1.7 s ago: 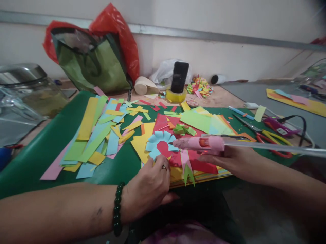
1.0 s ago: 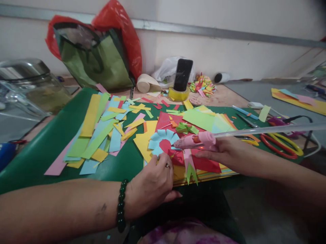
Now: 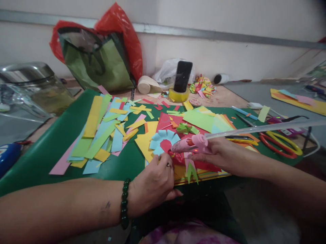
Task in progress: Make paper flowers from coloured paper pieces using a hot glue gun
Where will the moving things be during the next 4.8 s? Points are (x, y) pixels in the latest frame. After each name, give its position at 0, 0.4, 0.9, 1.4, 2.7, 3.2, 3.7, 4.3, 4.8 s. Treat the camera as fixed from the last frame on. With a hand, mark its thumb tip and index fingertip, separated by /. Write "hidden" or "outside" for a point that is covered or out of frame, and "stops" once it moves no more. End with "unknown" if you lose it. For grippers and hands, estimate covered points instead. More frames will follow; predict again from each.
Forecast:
pink hot glue gun: (193, 143) (202, 140) (213, 128) (272, 71) hidden (258, 81) (228, 105) stops
pink and green notched paper ribbon: (190, 166) (190, 166) (190, 166) (190, 166) (190, 166) (190, 166) (190, 166) (190, 166) (191, 156)
right hand: (188, 154)/(204, 163) (195, 152)/(204, 160) (202, 139)/(187, 132) (251, 81)/(238, 92) unknown

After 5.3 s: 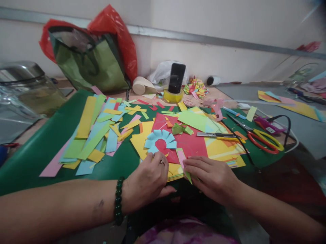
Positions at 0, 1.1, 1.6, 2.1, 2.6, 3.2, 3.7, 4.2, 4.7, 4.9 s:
pink and green notched paper ribbon: (183, 162) (170, 152) (168, 152) (168, 152) (168, 151) (174, 156) (165, 150) (165, 149) (175, 159) (175, 159)
left hand: (173, 190)/(161, 164) (174, 191)/(164, 160) (174, 191)/(164, 159) (173, 192)/(163, 160) (171, 190)/(167, 156) (170, 190)/(163, 161) (171, 189)/(165, 158) (169, 190)/(165, 157) (169, 189)/(163, 161) (169, 189)/(163, 160)
right hand: (190, 173)/(183, 172) (179, 161)/(172, 160) (179, 162)/(172, 161) (177, 162)/(171, 162) (180, 161)/(172, 163) (184, 155)/(170, 155) (176, 163)/(167, 157) (175, 165)/(168, 160) (184, 141)/(173, 144) (179, 155)/(171, 157)

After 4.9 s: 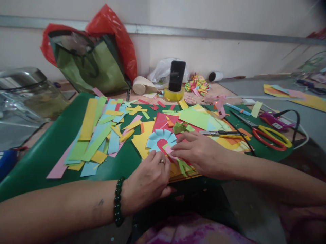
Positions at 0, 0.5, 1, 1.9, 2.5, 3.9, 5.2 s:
right hand: (181, 154)/(173, 157) (175, 153)/(173, 156) (173, 156)/(171, 156) (167, 151)/(167, 152) (170, 150)/(173, 151) (176, 155)/(170, 156) (174, 155)/(174, 160)

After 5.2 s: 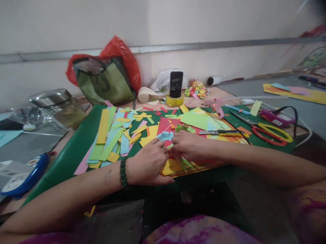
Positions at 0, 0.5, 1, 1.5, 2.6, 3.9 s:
left hand: (173, 181)/(166, 162) (152, 124)/(157, 130) (144, 114)/(143, 102) (132, 115)/(131, 117) (124, 121)/(127, 125) (133, 126)/(130, 127)
right hand: (177, 153)/(178, 158) (183, 143)/(172, 145) (201, 154)/(203, 158) (181, 115)/(181, 119) (161, 111)/(160, 111) (151, 119)/(149, 121)

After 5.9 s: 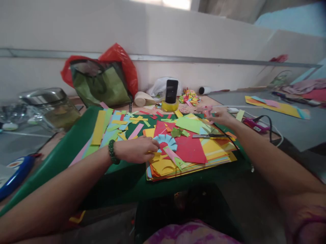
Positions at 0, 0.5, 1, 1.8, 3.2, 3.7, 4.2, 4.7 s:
pink hot glue gun: hidden (226, 99) (213, 112) (180, 143) (180, 142) (183, 138) (186, 134) (208, 117)
yellow notched paper ribbon: (155, 155) (151, 155) (153, 160) (155, 163) (156, 161) (156, 163) (155, 163) (151, 160)
left hand: (155, 156)/(152, 160) (150, 155)/(152, 159) (147, 162)/(145, 169) (150, 164)/(147, 169) (151, 165)/(148, 170) (151, 165)/(147, 170) (149, 164)/(146, 170) (148, 164)/(146, 170)

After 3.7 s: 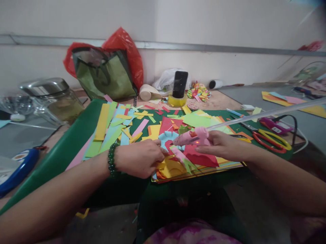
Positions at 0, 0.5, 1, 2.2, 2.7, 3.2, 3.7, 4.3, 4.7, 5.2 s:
pink hot glue gun: (195, 138) (198, 134) (228, 116) (214, 107) stops
yellow notched paper ribbon: (162, 163) (162, 163) (158, 160) (163, 138) (167, 153) (169, 160) (169, 161) (168, 163) (168, 162) (170, 160)
left hand: (157, 165)/(153, 170) (155, 164)/(152, 170) (154, 163)/(151, 170) (166, 137)/(155, 143) (169, 149)/(161, 155) (156, 150)/(162, 153) (157, 155)/(162, 157) (156, 155)/(161, 159) (155, 155)/(161, 159) (154, 153)/(166, 157)

